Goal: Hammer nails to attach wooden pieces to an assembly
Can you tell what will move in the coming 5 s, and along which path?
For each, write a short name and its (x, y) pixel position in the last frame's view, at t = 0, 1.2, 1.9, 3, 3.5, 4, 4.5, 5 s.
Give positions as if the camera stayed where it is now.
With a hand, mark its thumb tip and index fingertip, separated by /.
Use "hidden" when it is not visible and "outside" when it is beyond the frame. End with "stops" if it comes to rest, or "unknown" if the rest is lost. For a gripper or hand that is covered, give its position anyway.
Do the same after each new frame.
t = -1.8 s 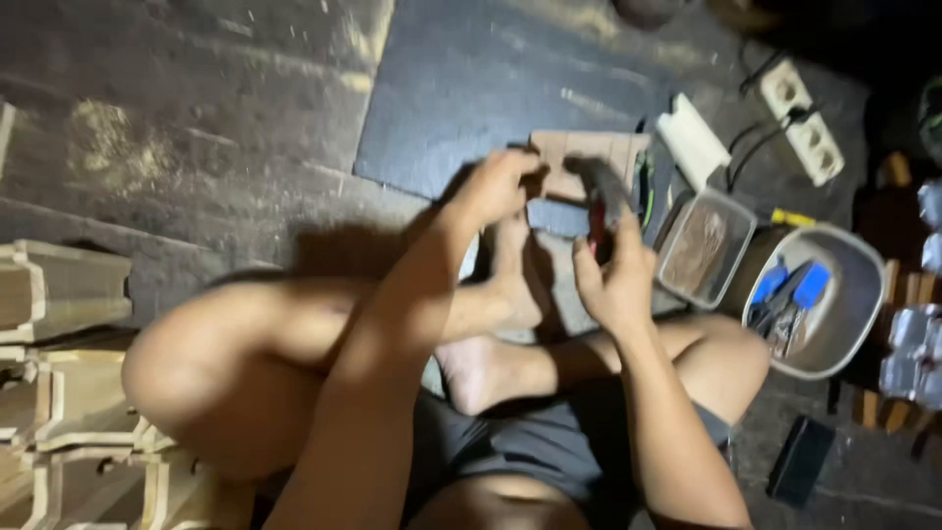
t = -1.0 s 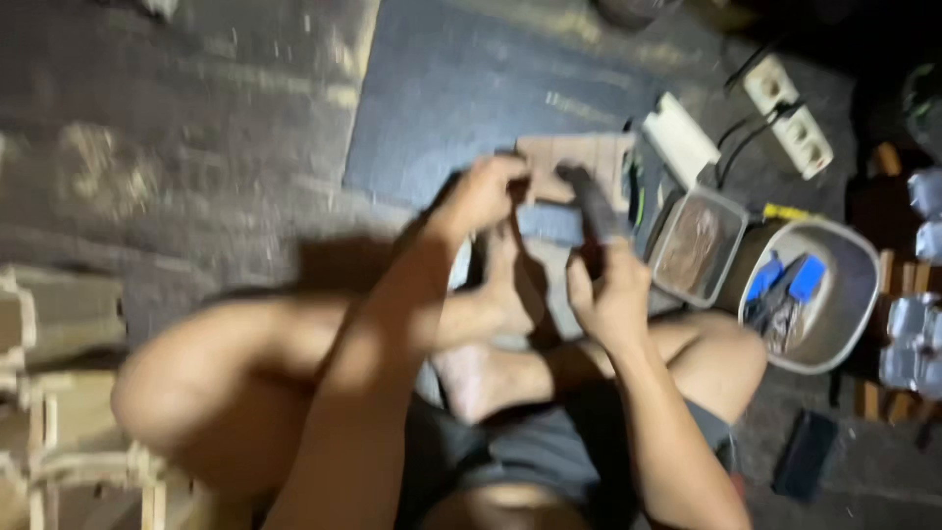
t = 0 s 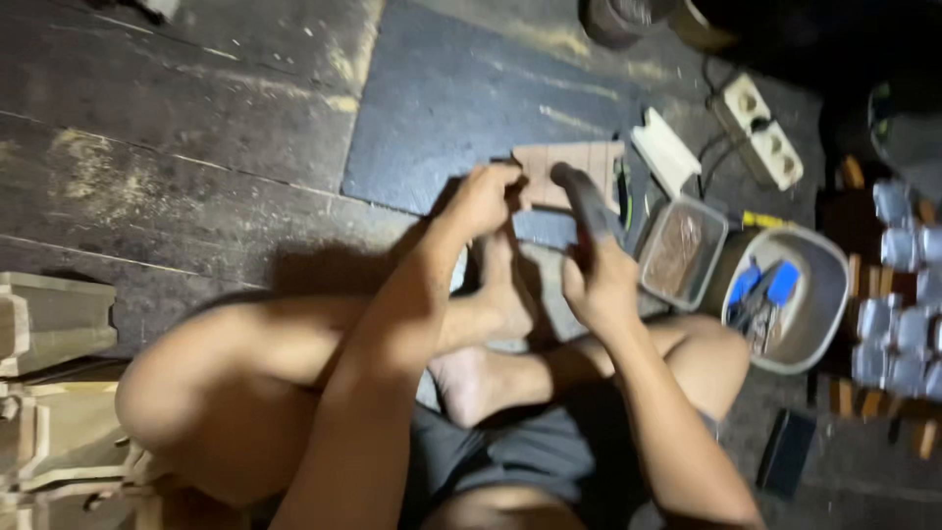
red and black claw hammer: (587, 215) (551, 304) stops
brown wooden box assembly: (562, 174) (570, 169) (572, 172) (568, 178) (573, 176) (607, 171) (576, 180) (592, 193)
pale notched wooden panel: (665, 152) (665, 152) (665, 152) (665, 152) (665, 152) (665, 152) (669, 122) (806, 157)
left hand: (516, 201)/(523, 195) (587, 203)/(590, 169) (582, 207)/(611, 172) (588, 219)/(598, 181) (585, 221)/(595, 181) (561, 208)/(580, 127) (543, 229)/(560, 117) (571, 247)/(560, 153)
right hand: (569, 257)/(578, 233) (654, 260)/(654, 257) (671, 232)/(671, 230) (580, 230)/(591, 213) (572, 257)/(602, 213) (682, 204)/(703, 188) (685, 151)/(686, 153) (898, 154)/(932, 145)

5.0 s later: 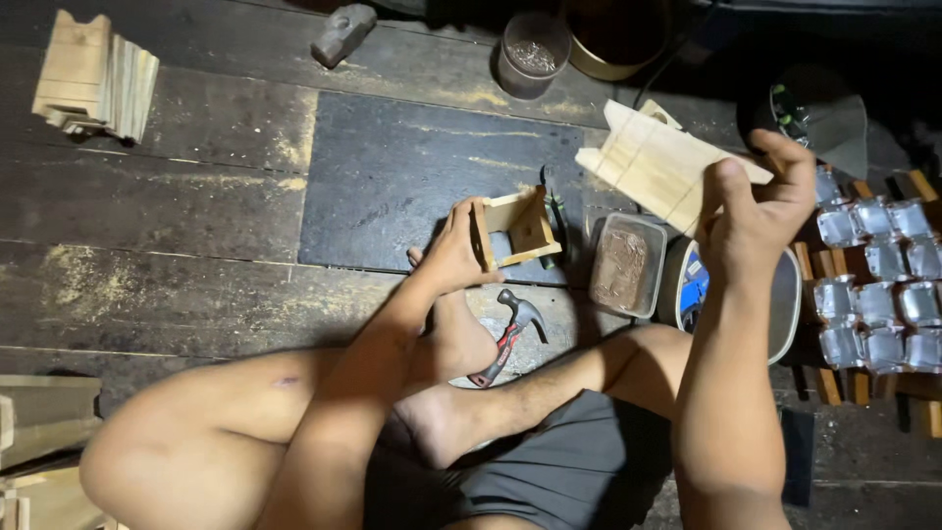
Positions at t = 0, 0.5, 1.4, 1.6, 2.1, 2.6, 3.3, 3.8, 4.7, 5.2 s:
red and black claw hammer: (511, 333) (511, 333) (511, 333) (511, 333) (511, 333) (511, 333) (516, 333) (644, 261) (606, 287) (548, 319)
brown wooden box assembly: (515, 228) (495, 237) (486, 243) (495, 237) (486, 226) (490, 224) stops
pale notched wooden panel: (670, 169) (514, 226) hidden hidden (528, 206) (542, 229) (539, 224) stops
left hand: (506, 280)/(481, 199) (504, 280)/(482, 207) (501, 274)/(483, 221) (508, 275)/(490, 205) (500, 260)/(488, 170) (501, 262)/(512, 193) (501, 260)/(500, 192) (502, 261)/(501, 193) (501, 260)/(501, 191) (506, 254)/(513, 189)
right hand: (724, 156)/(755, 144) (532, 198)/(534, 188) (501, 215)/(500, 206) (473, 202)/(504, 183) (598, 287)/(604, 279) (626, 261)/(633, 257) (485, 350)/(520, 340) (624, 270)/(639, 263) (589, 294)/(602, 289) (611, 281)/(619, 272)

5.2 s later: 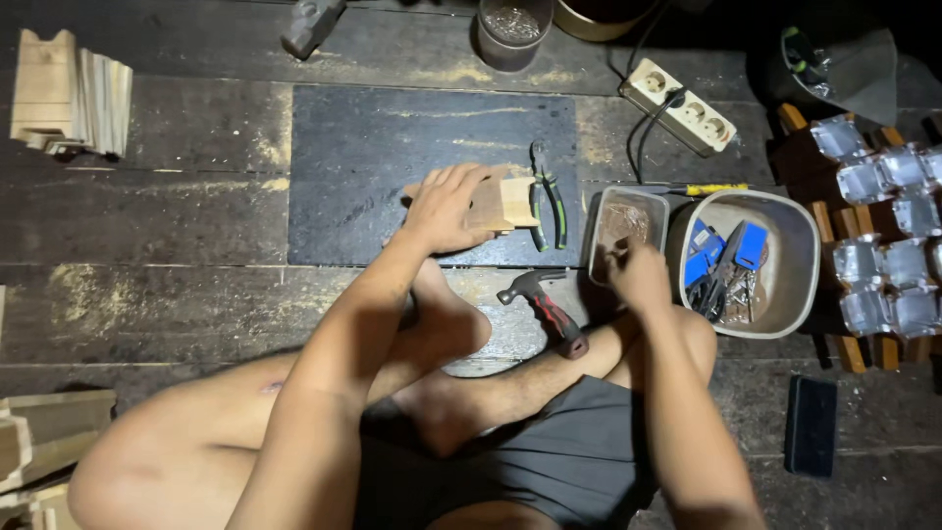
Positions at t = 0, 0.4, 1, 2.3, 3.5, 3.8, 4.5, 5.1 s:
red and black claw hammer: (543, 305) (543, 305) (543, 305) (581, 234) (563, 304) stops
left hand: (491, 239)/(492, 170) (495, 239)/(487, 169) (498, 243)/(490, 168) (532, 226)/(532, 169) (490, 236)/(484, 159) (492, 237)/(487, 163) (507, 230)/(485, 162) (504, 234)/(486, 165)
right hand: (608, 257)/(618, 246) (512, 210)/(534, 198) (526, 188)/(521, 191) (568, 258)/(598, 225) (617, 269)/(617, 261) (614, 249)/(616, 248) (611, 254)/(614, 241) (554, 319)/(574, 317)

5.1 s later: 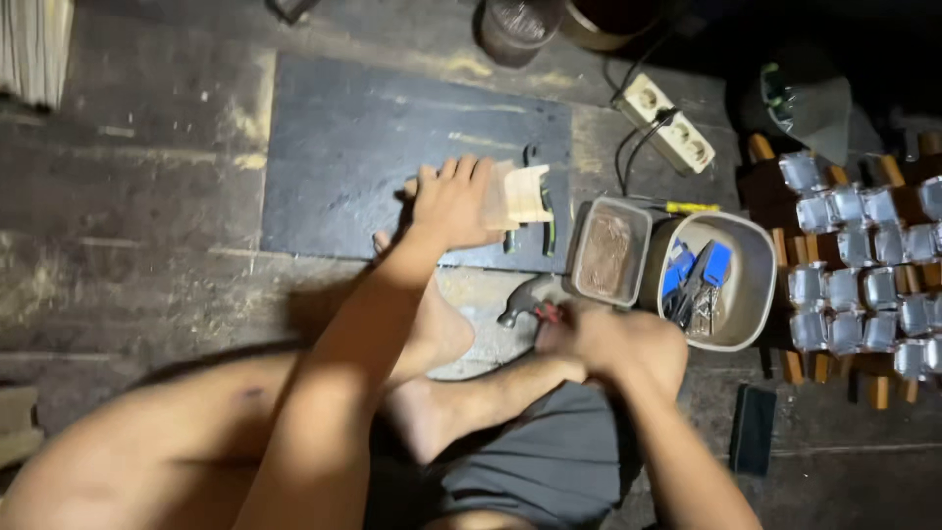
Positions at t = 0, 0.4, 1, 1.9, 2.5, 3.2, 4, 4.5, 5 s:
red and black claw hammer: (542, 311) (621, 251) (609, 236) (574, 236) (541, 315) stops
left hand: (501, 239)/(487, 166) (499, 237)/(483, 169) (503, 244)/(484, 168) (503, 243)/(485, 173) (485, 240)/(488, 170) stops
right hand: (540, 327)/(558, 326) (620, 283)/(639, 240) (587, 255)/(630, 223) (561, 261)/(589, 229) (605, 262)/(615, 242) (595, 274)/(593, 260) (628, 284)/(643, 259) (623, 282)/(649, 251) (520, 226)/(519, 179)

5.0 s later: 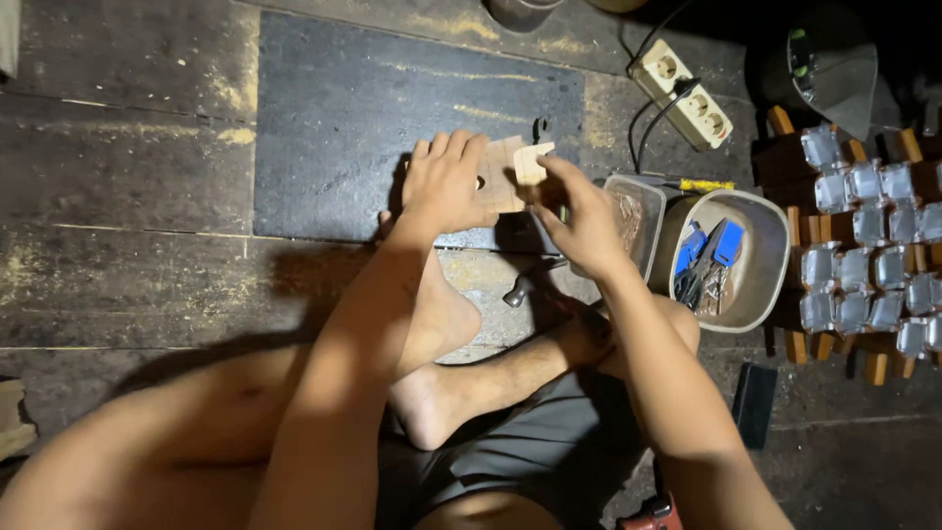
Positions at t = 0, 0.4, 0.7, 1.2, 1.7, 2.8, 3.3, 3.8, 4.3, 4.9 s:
red and black claw hammer: (552, 299) (552, 299) (552, 299) (552, 299) (552, 299) (555, 291) (567, 234) (580, 235) (574, 236) (539, 238)
left hand: (496, 220)/(482, 142) (493, 220)/(484, 144) (492, 220)/(485, 144) (491, 218)/(491, 142) (488, 229)/(501, 139) (512, 208)/(506, 202) (495, 207)/(505, 206) (492, 223)/(499, 135) (467, 208)/(491, 135) (509, 211)/(494, 143)
right hand: (537, 207)/(538, 156) (522, 210)/(517, 158) (514, 207)/(500, 156) (521, 209)/(511, 158) (519, 200)/(502, 171) (551, 307)/(566, 302) (558, 274)/(571, 233) (566, 282)/(578, 244) (561, 288)/(571, 254) (538, 284)/(538, 240)

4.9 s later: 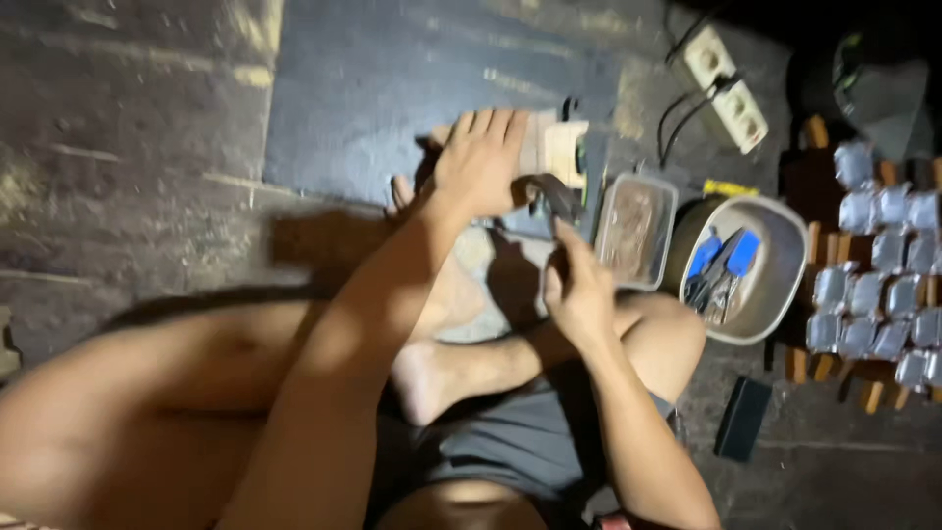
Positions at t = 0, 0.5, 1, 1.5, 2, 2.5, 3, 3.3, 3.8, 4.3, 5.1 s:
red and black claw hammer: (556, 221) (556, 224) (586, 265) (556, 286) stops
brown wooden box assembly: (497, 156) (495, 159) (484, 131) (469, 153) (472, 155) (496, 161) (501, 148) (500, 148) (498, 147) stops
pale notched wooden panel: (564, 152) (561, 157) (550, 122) (418, 95) (462, 77) (445, 151) (447, 156) (445, 158) (448, 160) hidden hidden
left hand: (529, 190)/(523, 115) (510, 192)/(524, 121) (538, 172)/(519, 81) (423, 137)/(427, 134) (429, 160)/(497, 101) (451, 201)/(482, 109) (456, 159)/(463, 133) (452, 175)/(461, 129) (461, 191)/(466, 130) stops
right hand: (550, 268)/(557, 222) (553, 266)/(555, 228) (578, 303)/(592, 264) (619, 227)/(626, 217) (633, 236)/(638, 233) (624, 238)/(622, 220) (605, 245)/(606, 242) (610, 244)/(614, 243) (512, 178)/(509, 168) (486, 177)/(491, 147) (479, 171)/(485, 168)

